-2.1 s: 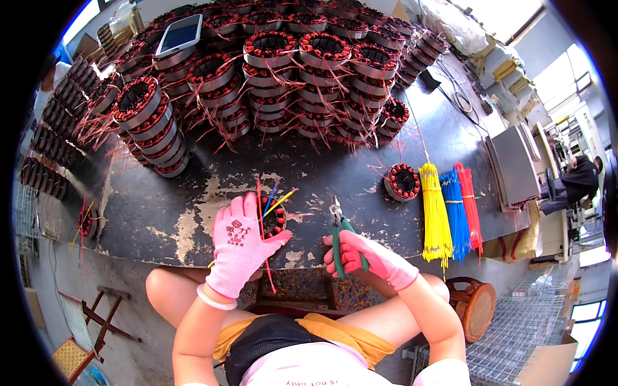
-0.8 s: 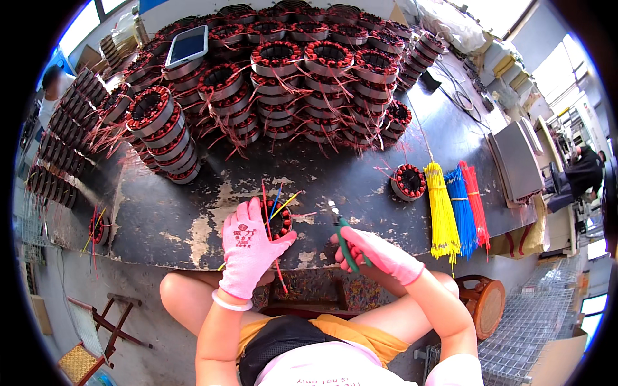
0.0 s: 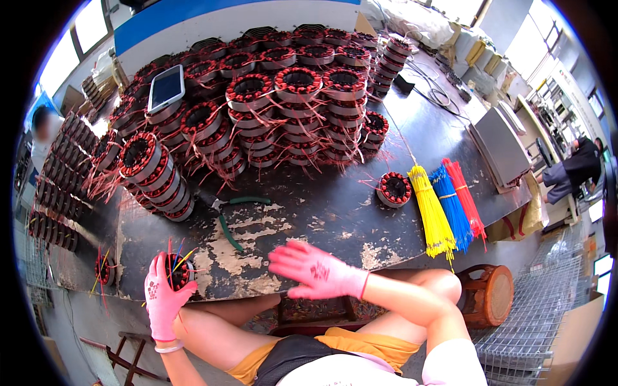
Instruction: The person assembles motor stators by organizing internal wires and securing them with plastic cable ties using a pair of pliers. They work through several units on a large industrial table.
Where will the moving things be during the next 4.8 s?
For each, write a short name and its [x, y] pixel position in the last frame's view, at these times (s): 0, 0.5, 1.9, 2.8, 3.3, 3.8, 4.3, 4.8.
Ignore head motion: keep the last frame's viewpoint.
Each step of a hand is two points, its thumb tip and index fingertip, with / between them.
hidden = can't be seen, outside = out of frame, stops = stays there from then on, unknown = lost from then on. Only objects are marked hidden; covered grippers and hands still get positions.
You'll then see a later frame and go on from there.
red-wound motor stator: [176, 271] [88, 281] [99, 263] stops
red-wound motor stator: [394, 189] [394, 189] [394, 189] [392, 188] [330, 257] [299, 261] [306, 257] [315, 262]
left hand: [190, 285]/[161, 252] [109, 290]/[76, 267] [110, 267]/[91, 254] [136, 266]/[118, 246] [344, 297]/[339, 267] [318, 280]/[321, 259] [320, 279]/[323, 259] [317, 285]/[320, 266]
right hand: [292, 290]/[276, 264] [317, 247]/[308, 229] [313, 257]/[303, 241] [390, 211]/[397, 184] [319, 283]/[320, 270] [338, 208]/[330, 184] [358, 219]/[356, 194] [444, 268]/[452, 277]

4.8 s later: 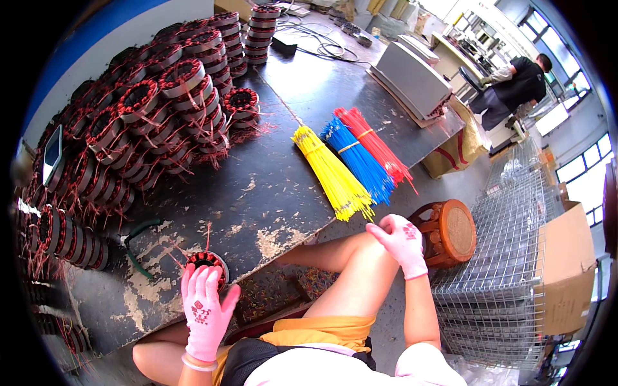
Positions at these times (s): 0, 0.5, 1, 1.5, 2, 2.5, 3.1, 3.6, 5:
red-wound motor stator: [207, 270] [185, 279] stops
yellow lead wire: [349, 195] [239, 210] [180, 306] [185, 310] [184, 275] [194, 273] [191, 280] stops
left hand: [230, 288]/[220, 270] [231, 303]/[215, 292] [224, 302]/[220, 283] [232, 316]/[230, 306] [205, 263]/[199, 251] [213, 262]/[209, 245] [219, 266]/[218, 256] stops
right hand: [370, 226]/[385, 231] [312, 274]/[314, 264] [237, 304]/[235, 294] [250, 311]/[250, 301] [241, 273]/[240, 267] [219, 249]/[220, 252] [238, 260]/[233, 255] [233, 251]/[232, 249] [238, 255]/[233, 250]

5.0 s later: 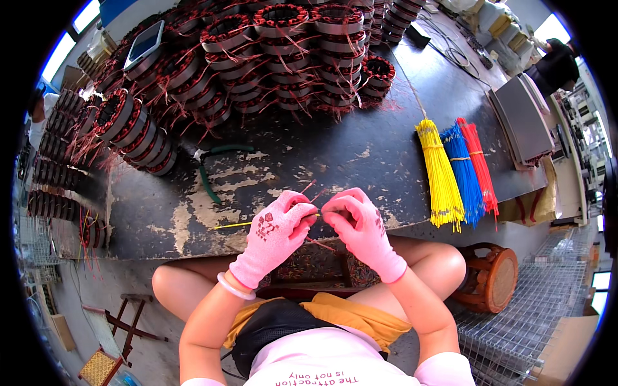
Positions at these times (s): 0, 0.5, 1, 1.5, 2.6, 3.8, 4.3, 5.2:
right hand: [329, 217]/[325, 210] [325, 211]/[323, 208] [327, 227]/[326, 203] [327, 223]/[323, 213] [324, 222]/[333, 222] [330, 231]/[337, 210] [331, 238]/[335, 220] [329, 234]/[318, 220]

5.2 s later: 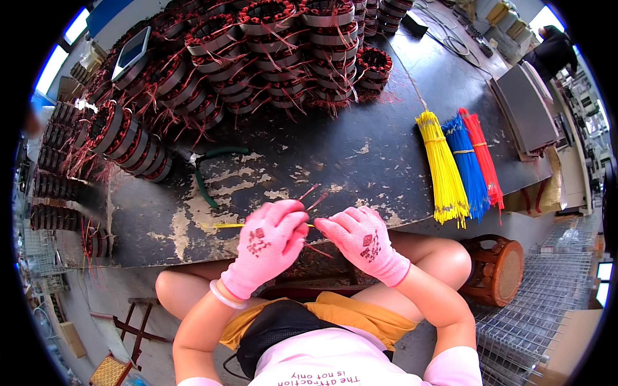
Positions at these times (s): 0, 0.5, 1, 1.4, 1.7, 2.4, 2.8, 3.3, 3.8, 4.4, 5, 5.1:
blue lead wire: hidden hidden hidden hidden hidden [467, 168] [483, 180] [260, 225] [269, 223] [272, 222] [260, 226] [262, 227]
left hand: [299, 228]/[305, 216] [286, 217]/[290, 201] [283, 211]/[284, 194] [285, 211]/[286, 194] [287, 212]/[286, 195] [289, 213]/[287, 196] [295, 216]/[291, 193] [291, 218]/[295, 194] [301, 220]/[304, 207] [305, 220]/[307, 209] [308, 228]/[308, 219] [310, 228]/[309, 219]
right hand: [329, 234]/[317, 221] [321, 228]/[308, 218] [470, 214]/[465, 225] [482, 221]/[475, 230] [484, 209]/[486, 213] [480, 200]/[483, 204] [492, 232]/[495, 236] [322, 208]/[320, 203] [321, 226]/[321, 220] [322, 229]/[321, 221] [325, 223]/[321, 216] [325, 222]/[321, 215]

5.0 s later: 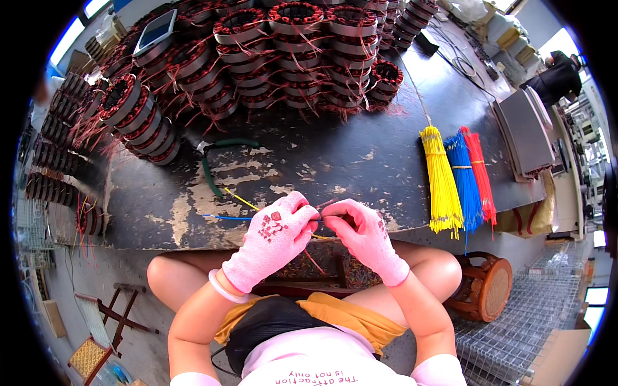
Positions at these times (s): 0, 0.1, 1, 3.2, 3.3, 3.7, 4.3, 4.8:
left hand: [311, 225]/[312, 216] [312, 225]/[313, 217] [318, 230]/[321, 221] [317, 230]/[320, 222] [317, 230]/[320, 222] [319, 232]/[321, 223] [316, 231]/[322, 220] outside/[202, 381]
right hand: [328, 222]/[325, 215] [328, 221]/[324, 214] [333, 231]/[330, 215] [335, 235]/[335, 233] [337, 233]/[338, 226] [330, 225]/[329, 232] [337, 235]/[326, 221] [335, 225]/[317, 213]

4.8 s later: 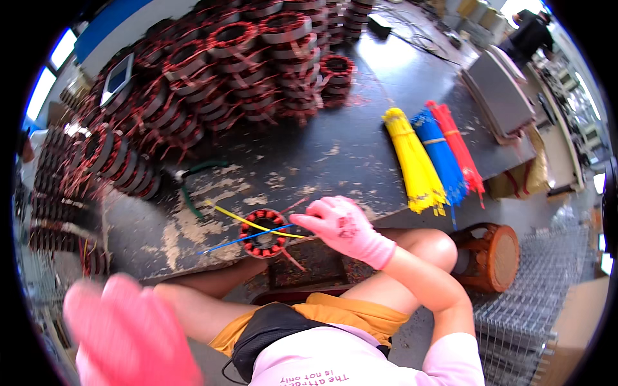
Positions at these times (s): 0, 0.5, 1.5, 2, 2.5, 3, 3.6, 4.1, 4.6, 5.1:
red lead wire: hidden hidden hidden [463, 153] [474, 181] [239, 256] [248, 238] [242, 229] [234, 236] [243, 238]
left hand: outside/[163, 357] [313, 359]/[291, 349] [264, 237]/[262, 225] [259, 233]/[250, 226] [268, 232]/[266, 209] [283, 253]/[286, 241] [275, 211]/[274, 201] [276, 220]/[278, 210] [279, 224]/[279, 217] [290, 228]/[285, 219]
right hand: [313, 225]/[292, 217] [300, 224]/[294, 217] [297, 244]/[291, 235] [460, 190]/[470, 185] [495, 223]/[489, 226] [331, 243]/[333, 236] [297, 216]/[300, 215] [299, 225]/[297, 218] [294, 214]/[290, 209] [293, 212]/[292, 211]

